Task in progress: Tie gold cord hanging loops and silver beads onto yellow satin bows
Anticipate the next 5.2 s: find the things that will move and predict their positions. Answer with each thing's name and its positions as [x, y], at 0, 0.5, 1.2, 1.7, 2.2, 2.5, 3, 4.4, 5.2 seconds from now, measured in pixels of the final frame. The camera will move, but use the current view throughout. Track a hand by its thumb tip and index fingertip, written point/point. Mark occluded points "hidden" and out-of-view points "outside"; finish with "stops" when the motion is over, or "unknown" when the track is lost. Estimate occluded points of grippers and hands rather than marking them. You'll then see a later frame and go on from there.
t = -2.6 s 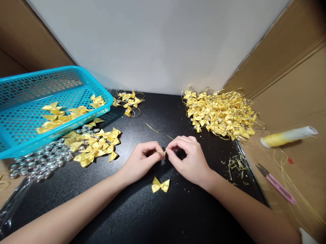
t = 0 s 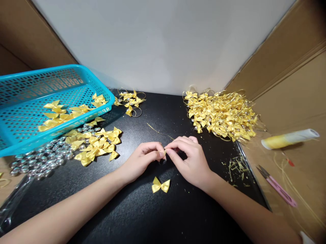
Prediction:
left hand: [163, 155]/[161, 162] [163, 152]/[160, 160] [164, 154]/[162, 162] [166, 154]/[162, 162] [163, 151]/[163, 160] [163, 151]/[162, 160] [162, 149]/[160, 158] [161, 150]/[161, 159] [164, 150]/[168, 136]
right hand: [168, 149]/[167, 155] [171, 150]/[171, 153] [167, 151]/[165, 154] [166, 152]/[170, 157] [176, 143]/[178, 147] [171, 151]/[173, 144] [165, 156]/[166, 151] [174, 146]/[174, 148] [172, 150]/[172, 148]

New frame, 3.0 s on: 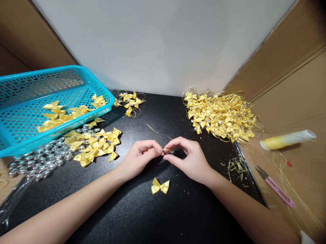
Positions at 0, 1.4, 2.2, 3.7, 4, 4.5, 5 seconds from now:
left hand: [162, 150]/[160, 159] [161, 150]/[161, 160] [163, 151]/[167, 137] [168, 153]/[164, 160] stops
right hand: [164, 157]/[166, 152] [174, 147]/[173, 148] [171, 151]/[172, 149] [171, 150]/[170, 155] [173, 147]/[172, 153] [169, 153]/[168, 154] [171, 151]/[168, 151]

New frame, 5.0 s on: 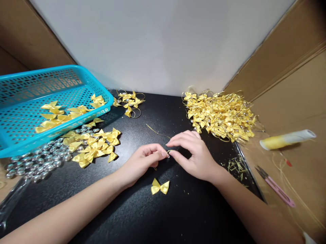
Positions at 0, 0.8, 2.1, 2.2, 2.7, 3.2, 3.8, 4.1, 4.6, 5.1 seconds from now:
length of gold cord: [168, 152] [167, 152] [228, 166] [235, 168] [238, 170] [237, 169] [235, 171] [235, 170] [227, 144] [178, 179]
pink thread snips: [275, 186] [275, 186] [247, 182] [246, 181] [246, 181] [253, 181] [246, 182] [249, 182] [268, 181] [272, 186]
left hand: [167, 154]/[163, 160] [166, 154]/[162, 161] [237, 169]/[228, 174] [246, 171]/[237, 175] [250, 173]/[242, 178] [248, 171]/[241, 177] [247, 173]/[238, 178] [248, 173]/[239, 178] [229, 146]/[226, 151] outside
right hand: [170, 151]/[168, 151] [183, 141]/[183, 145] [258, 187]/[247, 185] [253, 186]/[243, 184] [254, 185]/[245, 184] [260, 186]/[251, 182] [253, 183]/[244, 184] [255, 185]/[247, 185] [268, 181]/[267, 179] [190, 184]/[182, 189]

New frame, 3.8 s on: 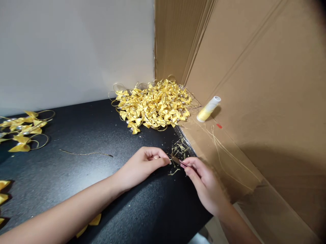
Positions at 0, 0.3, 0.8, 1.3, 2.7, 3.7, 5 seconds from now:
yellow satin bow: [90, 223] [90, 223] [90, 223] [90, 223] [92, 223] [103, 184] [93, 198]
length of gold cord: [170, 160] [170, 159] [145, 141] [91, 212] [114, 223] [107, 222] [107, 222]
pink thread snips: [182, 165] [186, 163] [206, 151] [207, 155] stops
left hand: [172, 160]/[168, 168] [173, 160]/[169, 168] [139, 146]/[141, 151] outside [85, 233]/[94, 214] [103, 194]/[108, 176] [99, 195]/[92, 199]
right hand: [185, 165]/[181, 167] [189, 164]/[185, 167] [205, 152]/[207, 149] [81, 223]/[87, 227] [109, 205]/[115, 186] [115, 187]/[112, 192] [116, 188]/[112, 196]

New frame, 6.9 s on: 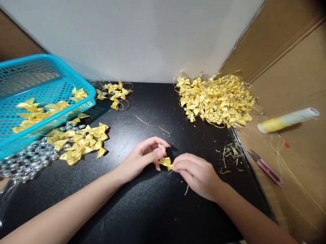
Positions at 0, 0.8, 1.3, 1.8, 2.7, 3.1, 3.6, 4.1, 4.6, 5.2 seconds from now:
yellow satin bow: [166, 163] [176, 156] [174, 158] [174, 159] [174, 159] [175, 160] [174, 160] [175, 162] stops
left hand: [166, 152]/[170, 149] [173, 158]/[176, 147] [176, 161]/[169, 156] [175, 161]/[166, 164] [175, 162]/[165, 164] [177, 163]/[167, 164] [177, 164]/[167, 164] [178, 166]/[165, 166] [179, 169]/[167, 170] [177, 167]/[168, 159]
right hand: [178, 168]/[173, 175] [183, 161]/[182, 165] [188, 157]/[186, 162] [183, 164]/[182, 172] [185, 162]/[185, 169] [189, 158]/[189, 170] [178, 160]/[177, 157] [186, 155]/[184, 161] [179, 162]/[179, 168] [192, 149]/[190, 156]

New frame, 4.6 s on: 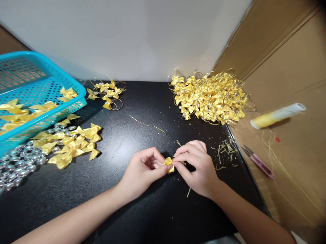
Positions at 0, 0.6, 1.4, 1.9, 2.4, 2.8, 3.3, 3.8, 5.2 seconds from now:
yellow satin bow: [170, 165] [170, 163] [171, 164] [171, 165] [172, 164] [182, 165] [193, 165] stops
pink thread snips: [259, 162] [259, 162] [259, 162] [259, 162] [258, 160] [257, 158] [210, 178] [208, 177] [206, 172]
left hand: [174, 168]/[163, 169] [172, 166]/[164, 158] [171, 166]/[163, 164] [174, 167]/[170, 165] [170, 165]/[162, 171] [178, 169]/[175, 175] [193, 169]/[184, 173] [192, 168]/[182, 172] [194, 166]/[181, 169]
right hand: [174, 160]/[174, 166] [187, 147]/[186, 154] [179, 159]/[180, 165] [179, 164]/[178, 170] [246, 155]/[252, 151] [253, 157]/[253, 159] [206, 179]/[202, 177] [203, 178]/[201, 176] [205, 173]/[201, 173]

